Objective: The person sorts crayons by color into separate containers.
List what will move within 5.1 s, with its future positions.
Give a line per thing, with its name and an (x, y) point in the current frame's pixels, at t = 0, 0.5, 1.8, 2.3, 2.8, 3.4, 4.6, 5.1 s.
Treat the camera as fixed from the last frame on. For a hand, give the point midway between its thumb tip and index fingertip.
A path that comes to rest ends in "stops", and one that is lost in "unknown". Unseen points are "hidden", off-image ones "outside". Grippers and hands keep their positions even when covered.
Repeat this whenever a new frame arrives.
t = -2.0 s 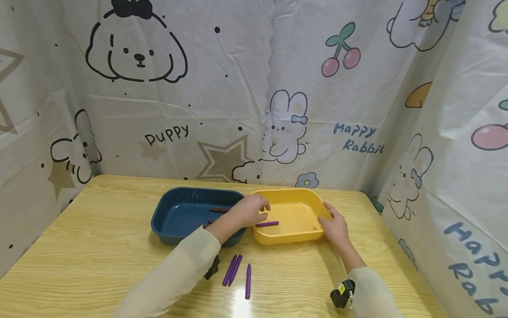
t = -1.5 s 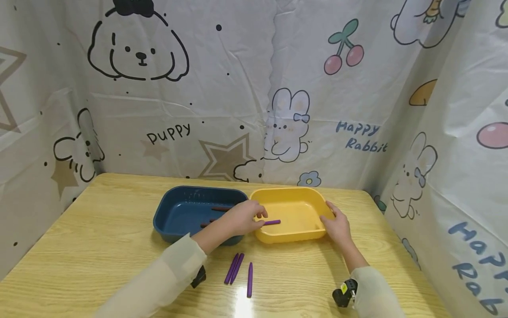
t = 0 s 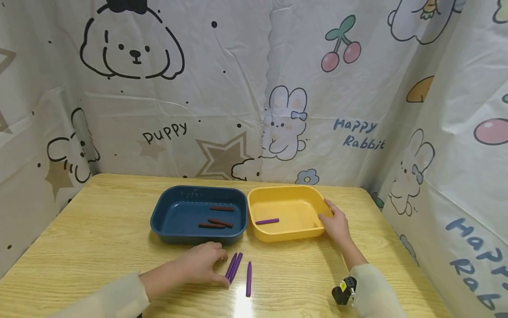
purple crayon: (230, 267) (230, 265) (231, 257) (236, 239) (244, 223) (255, 214) (268, 205) (269, 205)
left hand: (228, 269) (226, 267) (227, 257) (231, 241) (240, 226) (252, 216) (265, 206) (266, 206)

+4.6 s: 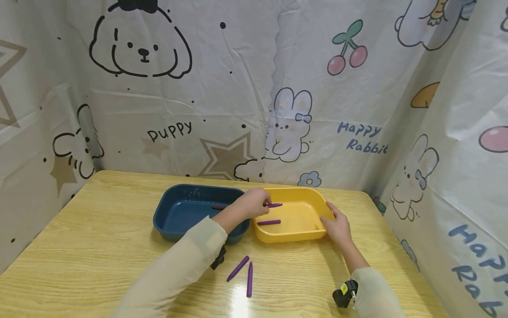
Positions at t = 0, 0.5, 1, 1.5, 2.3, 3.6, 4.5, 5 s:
purple crayon: (271, 206) (271, 206) (269, 211) (266, 216) stops
left hand: (268, 207) (269, 207) (270, 206) (268, 205) (260, 211) (244, 255) (240, 266) (237, 266)

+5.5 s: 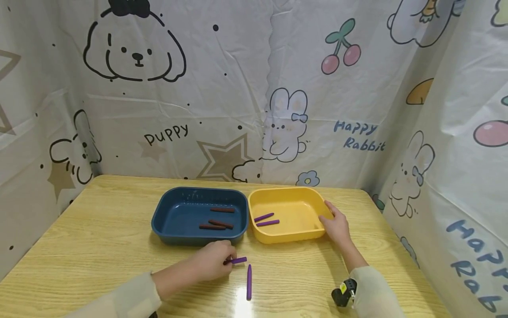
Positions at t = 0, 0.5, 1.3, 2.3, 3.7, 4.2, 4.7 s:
purple crayon: (235, 261) (233, 256) (229, 241) (235, 218) (253, 201) (258, 200) (265, 203)
left hand: (232, 261) (231, 256) (228, 241) (234, 221) (252, 203) (255, 203) (262, 204)

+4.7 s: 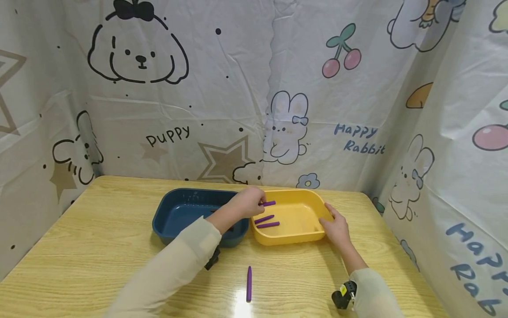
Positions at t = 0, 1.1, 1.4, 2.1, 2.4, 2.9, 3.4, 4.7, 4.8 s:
left hand: (263, 206) (266, 203) (266, 202) (264, 206) (263, 211) (256, 224) (250, 242) (251, 276) (250, 277)

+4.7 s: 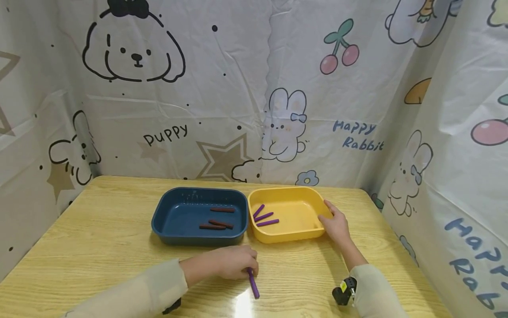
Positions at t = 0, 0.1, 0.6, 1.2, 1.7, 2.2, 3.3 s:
purple crayon: (253, 283) (253, 283) (256, 275) (261, 244) (266, 223) (273, 221) hidden
left hand: (250, 274) (250, 276) (249, 270) (255, 243) (260, 225) (269, 222) (271, 213)

